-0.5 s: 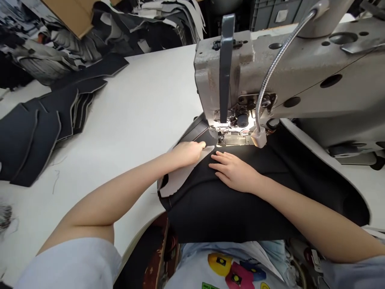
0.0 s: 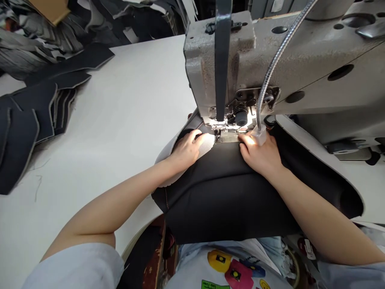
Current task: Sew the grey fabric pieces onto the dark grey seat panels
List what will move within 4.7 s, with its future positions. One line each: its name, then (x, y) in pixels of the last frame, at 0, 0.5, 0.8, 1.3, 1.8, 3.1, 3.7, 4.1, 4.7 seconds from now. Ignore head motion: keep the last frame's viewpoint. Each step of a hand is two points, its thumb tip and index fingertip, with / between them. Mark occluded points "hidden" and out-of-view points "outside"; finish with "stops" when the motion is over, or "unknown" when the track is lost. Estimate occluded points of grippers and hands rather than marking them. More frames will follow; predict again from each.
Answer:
dark grey seat panel: (241, 189) (241, 186) (237, 192) (231, 189) (230, 188) (230, 191) (235, 189) (235, 191) (240, 187)
narrow grey fabric piece: (183, 167) (180, 174) (183, 176) (183, 174) (183, 174) (182, 175) (182, 175) (168, 174) (176, 171)
left hand: (193, 148)/(206, 136) (206, 146)/(207, 143) (206, 149)/(209, 144) (202, 148)/(206, 143) (203, 148)/(206, 143) (203, 149)/(207, 144) (206, 153)/(207, 141) (186, 151)/(205, 143) (200, 146)/(216, 138)
right hand: (241, 144)/(239, 137) (256, 133)/(257, 125) (245, 149)/(248, 144) (219, 132)/(221, 134) (221, 133)/(222, 137) unknown

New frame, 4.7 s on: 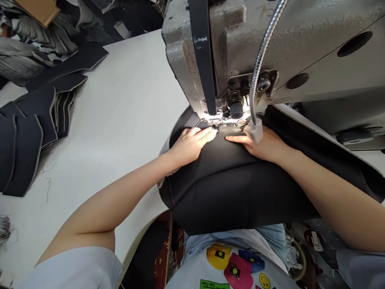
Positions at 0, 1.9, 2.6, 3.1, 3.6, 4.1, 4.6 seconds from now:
dark grey seat panel: (241, 183) (240, 180) (245, 181) (236, 182) (156, 207) (178, 194) (193, 195)
narrow grey fabric piece: (174, 169) (178, 166) (192, 168) (198, 149) (192, 146) (181, 163) (208, 127)
left hand: (198, 143)/(215, 133) (202, 138)/(218, 133) (212, 137)/(217, 138) (188, 232)/(187, 207) (117, 156)/(100, 159) (201, 146)/(212, 132) (202, 139)/(216, 133)
right hand: (244, 138)/(227, 138) (239, 138)/(235, 133) (240, 137)/(229, 133) (243, 140)/(233, 134) (245, 166)/(222, 162) (219, 168)/(200, 165) (242, 161)/(226, 164)

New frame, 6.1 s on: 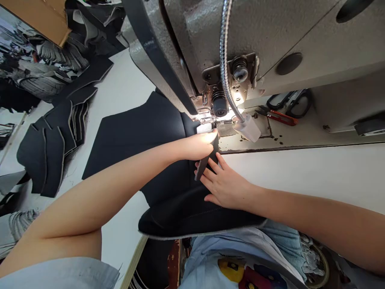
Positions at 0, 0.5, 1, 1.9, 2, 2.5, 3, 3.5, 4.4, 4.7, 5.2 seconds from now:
dark grey seat panel: (165, 173) (165, 148) (163, 147) (157, 136) (157, 135) (143, 123) (157, 104) (156, 107) (155, 107) (160, 107) (165, 113)
narrow grey fabric piece: (205, 130) (207, 134) (204, 131) (203, 121) (203, 120) (210, 133) (213, 125) (209, 136) (215, 138) (211, 134) hidden
left hand: (207, 143)/(217, 132) (208, 152)/(216, 136) (205, 150)/(212, 132) (207, 136)/(210, 138) (207, 136)/(209, 137) (185, 161)/(199, 159) (205, 164)/(207, 163) unknown
right hand: (203, 199)/(196, 173) (207, 224)/(194, 195) (211, 202)/(200, 178) (215, 170)/(205, 153) (214, 170)/(205, 153) (198, 176)/(198, 151) (218, 138)/(211, 134) (216, 133)/(212, 135) (218, 134)/(216, 135) (230, 142)/(219, 141) (229, 176)/(212, 162)

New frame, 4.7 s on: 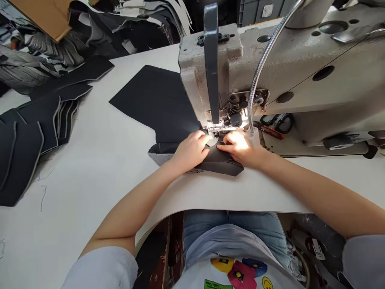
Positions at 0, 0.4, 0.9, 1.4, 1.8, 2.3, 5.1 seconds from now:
dark grey seat panel: (171, 114) (177, 119) (177, 119) (177, 119) (175, 117) (174, 112) hidden
left hand: (207, 148)/(211, 143) (212, 140)/(214, 142) stops
right hand: (231, 149)/(220, 148) (230, 179)/(215, 166) (225, 173)/(211, 164) (201, 176)/(189, 171) (198, 178)/(184, 175) unknown

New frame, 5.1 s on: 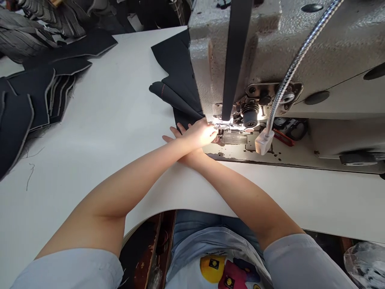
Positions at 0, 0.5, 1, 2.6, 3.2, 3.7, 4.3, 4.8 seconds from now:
dark grey seat panel: hidden (181, 88) (188, 80) hidden hidden (131, 124) (149, 118) (155, 117)
wide notched grey fabric piece: hidden hidden hidden hidden outside (175, 184) (166, 182) (176, 193)

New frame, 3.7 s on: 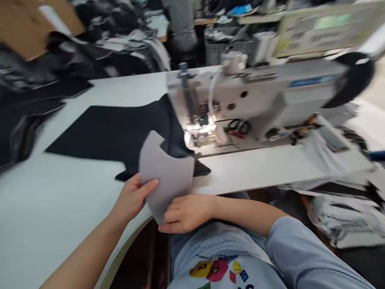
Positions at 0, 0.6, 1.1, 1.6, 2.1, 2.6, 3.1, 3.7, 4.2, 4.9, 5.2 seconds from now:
dark grey seat panel: (129, 136) (139, 134) (142, 134) (150, 139) (145, 135) (147, 129) (148, 130) (149, 131) (147, 132) stops
wide notched grey fabric piece: (165, 177) (157, 184) (167, 192) (177, 202) (179, 186) (178, 180) (177, 181) (185, 179) (189, 179) stops
left hand: (156, 180)/(156, 176) (170, 163)/(179, 152) (183, 175)/(187, 165) (186, 173)/(186, 164) (189, 155)/(190, 148) (189, 150)/(192, 147) (192, 150)/(193, 145) (191, 149)/(196, 146) (193, 149)/(195, 152) (193, 146)/(195, 148) (191, 148)/(194, 148)
right hand: (166, 228)/(158, 232) (190, 177)/(188, 177) (195, 152)/(196, 155) (193, 152)/(194, 152) (196, 147)/(197, 148) (207, 164)/(203, 166) (196, 170)/(195, 174) (202, 169)/(204, 176) unknown

